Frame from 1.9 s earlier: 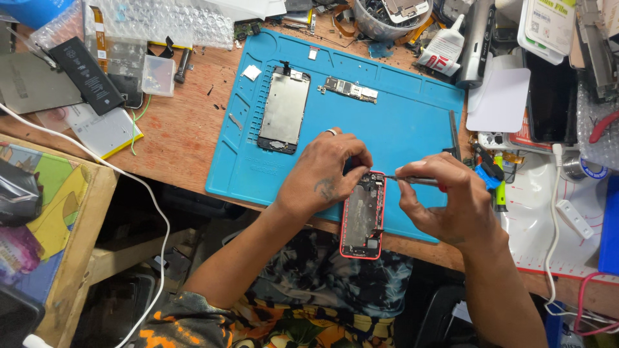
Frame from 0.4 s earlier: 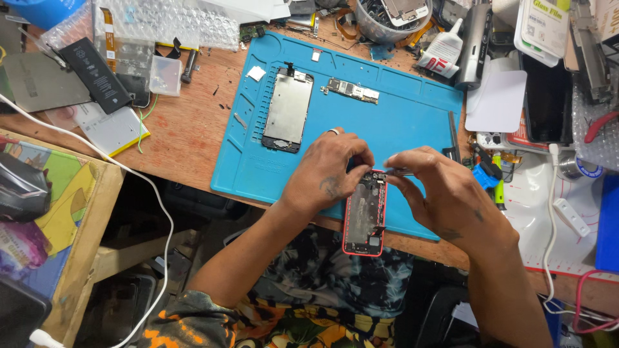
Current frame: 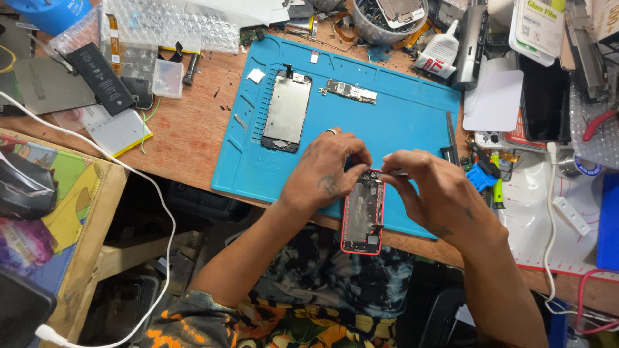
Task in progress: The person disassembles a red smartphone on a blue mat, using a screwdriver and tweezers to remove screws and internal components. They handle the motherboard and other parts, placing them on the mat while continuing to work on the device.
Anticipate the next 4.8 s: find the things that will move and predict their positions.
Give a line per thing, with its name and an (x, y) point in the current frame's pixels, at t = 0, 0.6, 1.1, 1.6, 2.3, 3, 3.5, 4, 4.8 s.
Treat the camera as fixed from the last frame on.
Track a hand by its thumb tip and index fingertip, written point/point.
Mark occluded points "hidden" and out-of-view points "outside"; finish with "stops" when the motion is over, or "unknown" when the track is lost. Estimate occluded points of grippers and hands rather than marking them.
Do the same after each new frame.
silver screwdriver with red cap: (399, 173) (412, 170) (415, 166) (435, 140) (417, 149) (426, 157) (432, 163) stops
left hand: (367, 170)/(364, 166) (367, 171)/(364, 167) (368, 172)/(365, 167) (368, 172)/(366, 166) (376, 191)/(364, 172) (381, 182)/(368, 172) (357, 169)/(359, 161) (352, 175)/(353, 170) (324, 178)/(329, 171)
right hand: (383, 180)/(396, 160) (387, 178)/(403, 148) (392, 176)/(410, 140) (429, 142)/(446, 134) (417, 164)/(431, 148) (417, 162)/(432, 154) (451, 328)/(446, 321) unknown

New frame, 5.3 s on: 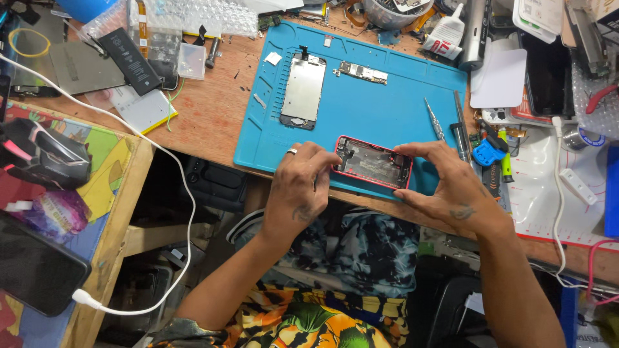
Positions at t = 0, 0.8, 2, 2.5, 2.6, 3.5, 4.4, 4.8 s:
phone motherboard: (363, 72) (363, 72) (363, 72) (364, 77) (365, 78) (384, 131) (377, 150) (380, 156)
left hand: (327, 169)/(335, 162) (348, 162)/(356, 151) (353, 158)/(344, 157) (352, 159)/(350, 154) (353, 159)/(351, 154) (325, 155)/(332, 148) (336, 160)/(342, 151) (337, 162)/(347, 154)
right hand: (399, 197)/(402, 152) (395, 179)/(389, 159) (388, 94)/(388, 79) (382, 89)/(388, 78) (387, 89)/(392, 81) (411, 132)/(411, 127) (409, 156)/(408, 147) (411, 173)/(412, 159)

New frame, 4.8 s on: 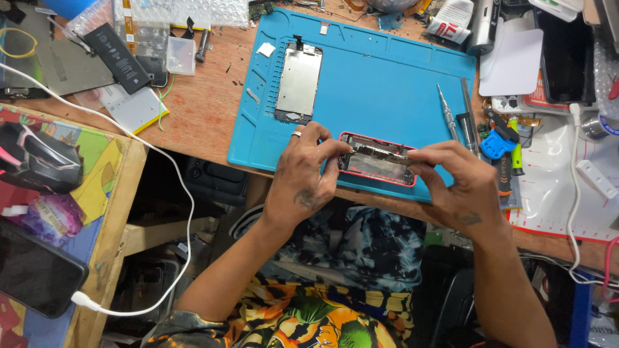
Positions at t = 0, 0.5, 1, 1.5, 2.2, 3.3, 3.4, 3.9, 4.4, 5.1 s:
phone motherboard: (379, 152) (373, 170) (373, 168) (374, 169) (376, 172) (381, 177) stops
left hand: (335, 158)/(346, 150) (332, 154)/(344, 154) (336, 155)/(344, 153) (335, 156)/(346, 152) (339, 158)/(349, 158) (347, 173)/(351, 161) (348, 173)/(351, 162) (352, 175)/(350, 168) (351, 170)/(352, 166) (344, 171)/(350, 161)
right hand: (414, 168)/(414, 154) (402, 176)/(401, 173) (399, 181)/(398, 174) (398, 180)/(400, 175) (398, 185)/(401, 180) (402, 188)/(407, 185) stops

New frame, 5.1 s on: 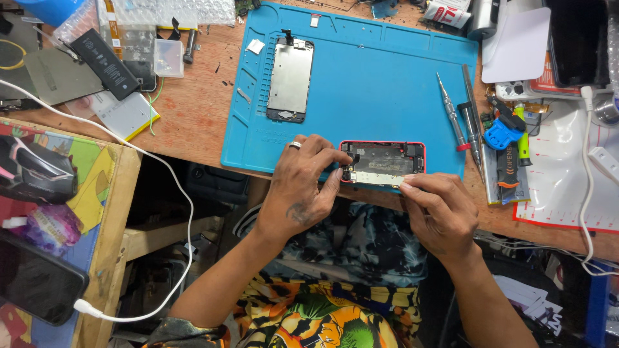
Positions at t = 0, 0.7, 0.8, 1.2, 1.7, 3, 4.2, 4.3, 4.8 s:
left hand: (338, 174)/(345, 163) (340, 174)/(345, 168) (343, 176)/(344, 168) (346, 181)/(343, 170) (347, 180)/(344, 171) (350, 168)/(346, 165) (351, 173)/(346, 161) stops

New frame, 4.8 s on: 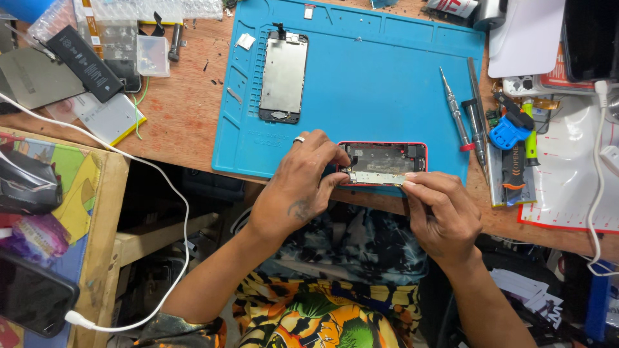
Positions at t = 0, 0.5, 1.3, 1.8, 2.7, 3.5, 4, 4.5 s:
red phone housing: (382, 162) (383, 160) (379, 158) (376, 160) stops
phone motherboard: (378, 179) (377, 177) (374, 176) (373, 176) (372, 178) (362, 175) (362, 174) (368, 174)
metal tweezers: (479, 112) (479, 112) (479, 112) (476, 123) (538, 71) (417, 174) (415, 167) (432, 169)
left hand: (344, 178)/(342, 163) (346, 180)/(343, 161) (352, 189)/(339, 175) (348, 188)/(336, 175) (349, 195)/(332, 174) (347, 189)/(335, 176) (348, 188)/(337, 178) (348, 189)/(345, 177)
right hand: (402, 184)/(410, 183) (404, 183)/(409, 181) (400, 188)/(398, 177) (474, 138)/(479, 130) (510, 86)/(527, 82) (379, 170)/(389, 159) (379, 166)/(388, 153) (391, 168)/(402, 156)

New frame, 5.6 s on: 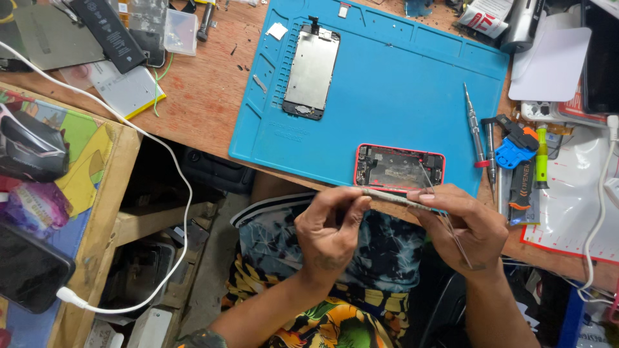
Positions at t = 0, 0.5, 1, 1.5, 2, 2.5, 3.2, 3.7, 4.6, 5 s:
phone motherboard: (395, 199) (400, 193) (407, 186) (460, 157) (427, 183) (400, 189) (439, 178) (432, 173) (392, 172) (387, 170)
metal tweezers: (446, 216) (449, 228) (462, 224) (508, 190) (477, 211) (429, 246) (477, 230) (473, 222) (422, 226) (474, 186)
left hand: (364, 200)/(359, 192) (383, 208)/(386, 202) (380, 211)/(373, 176) (384, 208)/(370, 166) (395, 203)/(387, 161) (405, 191)/(397, 190) (327, 160)/(321, 154) (333, 167)/(327, 154) (393, 167)/(380, 166) (386, 158)/(374, 140)
right hand: (414, 209)/(425, 195) (430, 203)/(438, 203) (438, 205)/(445, 201) (478, 170)/(492, 171) (453, 192)/(466, 187) (412, 216)/(424, 220) (460, 197)/(479, 205) (455, 191)/(474, 197) (402, 202)/(413, 202) (443, 181)/(452, 147)

